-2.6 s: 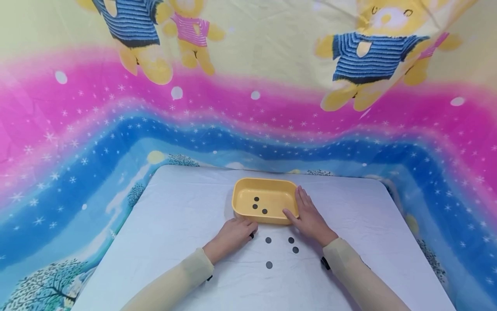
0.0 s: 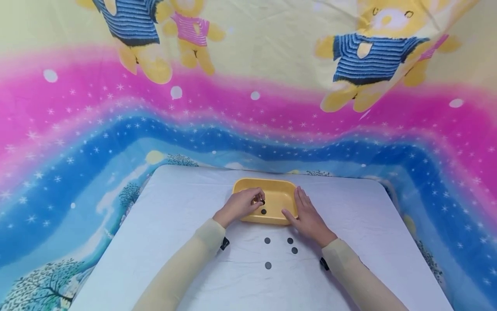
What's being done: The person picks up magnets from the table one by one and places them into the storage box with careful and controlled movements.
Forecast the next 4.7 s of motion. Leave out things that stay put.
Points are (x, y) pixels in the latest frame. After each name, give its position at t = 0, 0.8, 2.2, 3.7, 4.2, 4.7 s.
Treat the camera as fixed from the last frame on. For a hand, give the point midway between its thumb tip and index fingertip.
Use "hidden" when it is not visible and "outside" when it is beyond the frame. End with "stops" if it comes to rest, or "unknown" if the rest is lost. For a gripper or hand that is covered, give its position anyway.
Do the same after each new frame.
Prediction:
left hand: (266, 204) (268, 200) (268, 202) (257, 191) (244, 191) (245, 198)

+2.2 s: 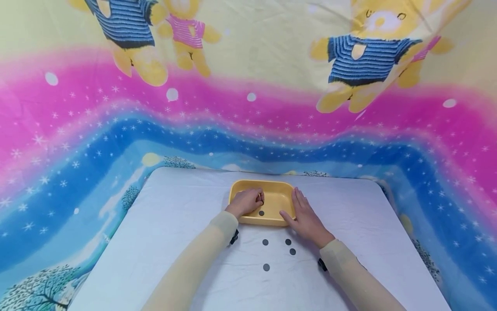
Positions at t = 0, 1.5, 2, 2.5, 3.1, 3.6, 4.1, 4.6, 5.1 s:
left hand: (265, 203) (254, 192) (241, 192) (242, 200) stops

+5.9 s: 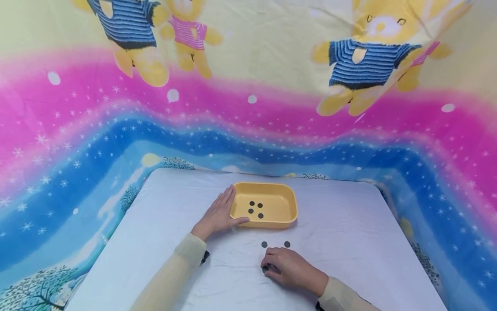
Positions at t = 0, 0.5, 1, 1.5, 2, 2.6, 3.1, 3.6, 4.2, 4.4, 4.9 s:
small black round magnet: (265, 269) (266, 268) (265, 270) (265, 272) (268, 255) (273, 225) (274, 212) (272, 210) (270, 212) stops
right hand: (266, 274) (268, 272) (267, 273) (268, 274) (271, 258) (277, 229) (277, 215) (274, 213) stops

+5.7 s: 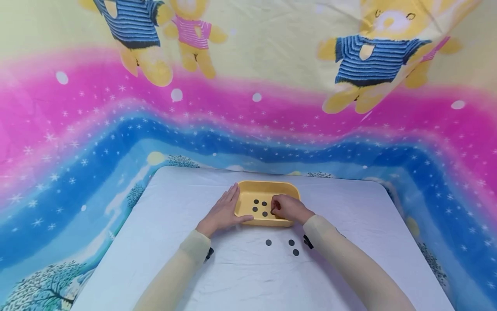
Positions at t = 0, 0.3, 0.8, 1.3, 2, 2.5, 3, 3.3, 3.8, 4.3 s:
right hand: (275, 212) (274, 209) (275, 209) (275, 217) (275, 234) (272, 242) (271, 244) stops

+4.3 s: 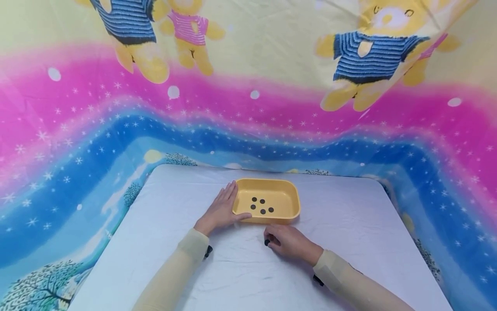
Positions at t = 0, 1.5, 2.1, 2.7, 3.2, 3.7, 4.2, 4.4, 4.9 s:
small black round magnet: (267, 242) (267, 229) (270, 217) (273, 206) (273, 203) stops
right hand: (269, 245) (271, 232) (273, 219) (275, 208) (275, 205) (273, 202) stops

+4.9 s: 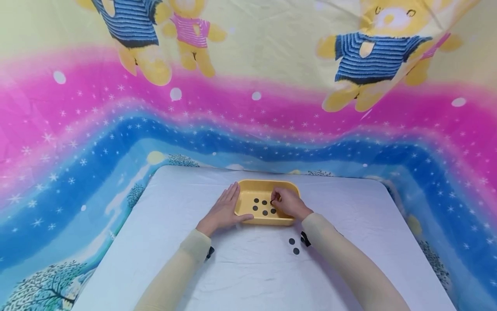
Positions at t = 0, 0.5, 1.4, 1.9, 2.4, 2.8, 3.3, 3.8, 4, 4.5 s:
right hand: (275, 203) (276, 203) (276, 203) (274, 200) (281, 198) (289, 204) (297, 215) (299, 230) (298, 236) (298, 245)

